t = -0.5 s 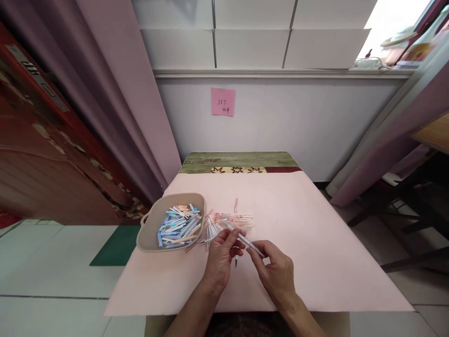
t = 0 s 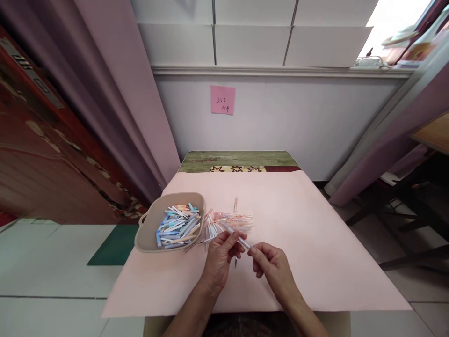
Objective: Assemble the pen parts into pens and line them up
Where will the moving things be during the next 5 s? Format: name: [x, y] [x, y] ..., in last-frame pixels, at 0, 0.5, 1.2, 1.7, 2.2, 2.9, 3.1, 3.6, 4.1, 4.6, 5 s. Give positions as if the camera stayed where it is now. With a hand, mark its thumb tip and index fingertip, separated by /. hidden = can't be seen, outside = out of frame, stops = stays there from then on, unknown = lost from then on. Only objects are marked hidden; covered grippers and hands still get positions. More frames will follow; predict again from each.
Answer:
pale lavender pen: [242, 242] [255, 238] [267, 228] [290, 186] [290, 181] [284, 180] [284, 180] [284, 183] [294, 186] [294, 190] [294, 190]
left hand: [238, 233]/[243, 236] [240, 239]/[238, 232] [249, 239]/[247, 238] [244, 260]/[248, 249] [245, 258]/[251, 253] [240, 263]/[247, 255] [219, 263]/[225, 254] [194, 263]/[197, 257] unknown
right hand: [251, 248]/[249, 258] [267, 243]/[269, 238] [260, 237]/[257, 233] [288, 190]/[289, 194] [292, 187]/[291, 188] [257, 216]/[256, 216] [260, 229]/[257, 231] [289, 190]/[293, 190] [298, 192]/[301, 194] [261, 223]/[258, 224] [260, 226]/[258, 228]

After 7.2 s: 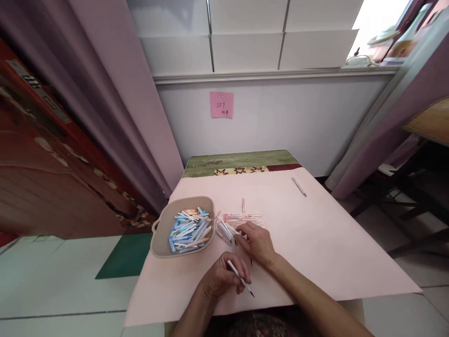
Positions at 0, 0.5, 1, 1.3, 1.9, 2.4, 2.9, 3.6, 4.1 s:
white ink refill: [240, 278] [237, 255] [233, 247] [234, 242] [232, 232] [233, 231] [233, 232] [235, 233] [240, 240]
gray lower pen barrel: hidden hidden hidden hidden [270, 245] [261, 246] [260, 248] [260, 249] [252, 251]
left hand: [239, 282]/[242, 277] [237, 248]/[241, 250] [234, 245]/[237, 242] [237, 245]/[237, 239] [235, 234]/[234, 230] [236, 234]/[234, 228] [237, 235]/[236, 230] [237, 235]/[236, 230] [243, 242]/[243, 236]
right hand: [237, 236]/[237, 234] [268, 220]/[266, 222] [267, 223]/[264, 224] [260, 228]/[258, 225] [276, 250]/[272, 245] [268, 252]/[263, 249] [266, 253]/[261, 250] [266, 253]/[261, 251] [257, 258]/[254, 253]

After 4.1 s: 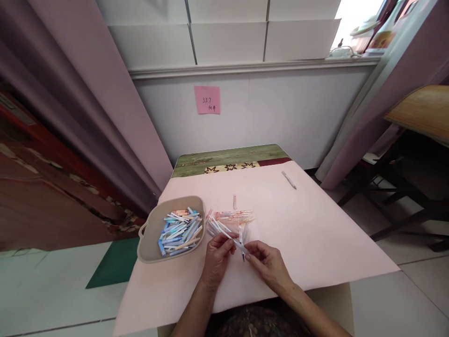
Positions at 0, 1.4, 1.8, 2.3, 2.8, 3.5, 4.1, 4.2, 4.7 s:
white ink refill: [231, 239] [229, 275] [233, 265] [218, 239] [225, 253] [226, 237] [244, 233] [247, 233] [249, 231]
gray lower pen barrel: [242, 249] [236, 301] [234, 290] [222, 256] [228, 276] [229, 252] [242, 251] [245, 251] [246, 248]
left hand: [233, 240]/[233, 235] [227, 290]/[238, 284] [233, 280]/[241, 269] [220, 243]/[221, 238] [226, 263]/[228, 258] [226, 241]/[228, 235] [244, 241]/[243, 235] [246, 241]/[246, 237] [247, 237]/[249, 236]
right hand: [247, 256]/[245, 251] [225, 232]/[225, 233] [238, 237]/[238, 235] [243, 240]/[239, 236] [230, 242]/[227, 242] [264, 215]/[261, 216] [254, 212]/[251, 204] [254, 213]/[252, 205] [255, 211]/[250, 213]

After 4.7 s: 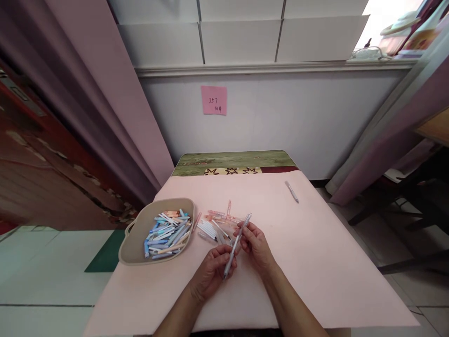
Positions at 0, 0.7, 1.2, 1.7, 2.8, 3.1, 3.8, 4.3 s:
translucent upper pen barrel: [245, 225] [238, 232] [231, 233] [230, 235] [230, 239] [232, 238] [229, 239] [234, 235]
left hand: [231, 255]/[235, 253] [232, 255]/[236, 253] [230, 254]/[234, 251] [231, 256]/[235, 250] [230, 258]/[235, 244] [230, 259]/[234, 241] [231, 260]/[233, 244] [229, 254]/[237, 265]
right hand: [244, 226]/[239, 227] [235, 239]/[234, 239] [233, 240]/[228, 237] [232, 242]/[226, 242] [233, 246]/[227, 246] [231, 247]/[227, 246] [230, 249]/[227, 249] [232, 243]/[230, 243]

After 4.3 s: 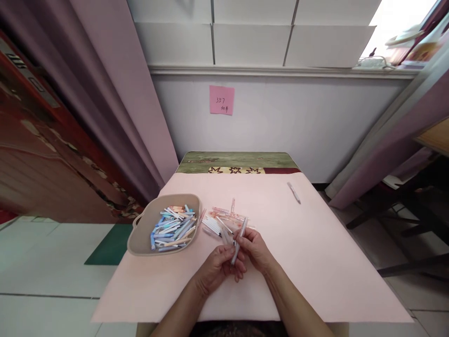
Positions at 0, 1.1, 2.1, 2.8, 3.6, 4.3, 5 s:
gray lower pen barrel: [235, 256] [233, 254] [283, 204] [286, 201] [291, 198] stops
translucent upper pen barrel: [243, 228] [235, 226] [282, 190] [284, 185] stops
left hand: [235, 248]/[243, 259] [238, 254]/[239, 256] [235, 245]/[239, 243] [236, 251]/[235, 255] [202, 237]/[202, 258] [203, 238]/[202, 258] [228, 252]/[227, 253]

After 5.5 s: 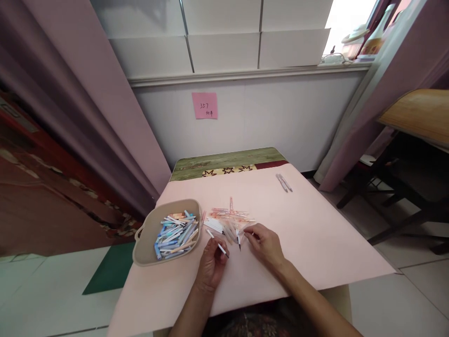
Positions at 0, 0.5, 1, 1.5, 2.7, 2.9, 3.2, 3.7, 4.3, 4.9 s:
white ink refill: [217, 243] [222, 243] [220, 236] [220, 236] [222, 243] [227, 254] [226, 259] [229, 238] [234, 240] [234, 242]
gray lower pen barrel: hidden hidden [248, 237] [251, 239] [231, 257] [235, 278] [233, 282] [229, 256] [231, 258] [232, 259]
translucent upper pen barrel: hidden hidden hidden hidden hidden hidden hidden [237, 208] [243, 216] [237, 222]
left hand: [220, 239]/[221, 243] [222, 238]/[226, 236] [226, 240]/[226, 235] [225, 239]/[224, 234] [228, 251]/[230, 246] [231, 269]/[236, 263] [228, 272]/[235, 267] [227, 246]/[236, 243] [233, 248]/[239, 247] [233, 248]/[239, 248]
right hand: [248, 234]/[244, 234] [246, 226]/[244, 230] [248, 237]/[246, 235] [249, 240]/[252, 238] [244, 247]/[241, 249] [241, 241]/[241, 243] [222, 238]/[224, 237] [240, 216]/[240, 215] [240, 222]/[237, 220] [235, 230]/[232, 227]

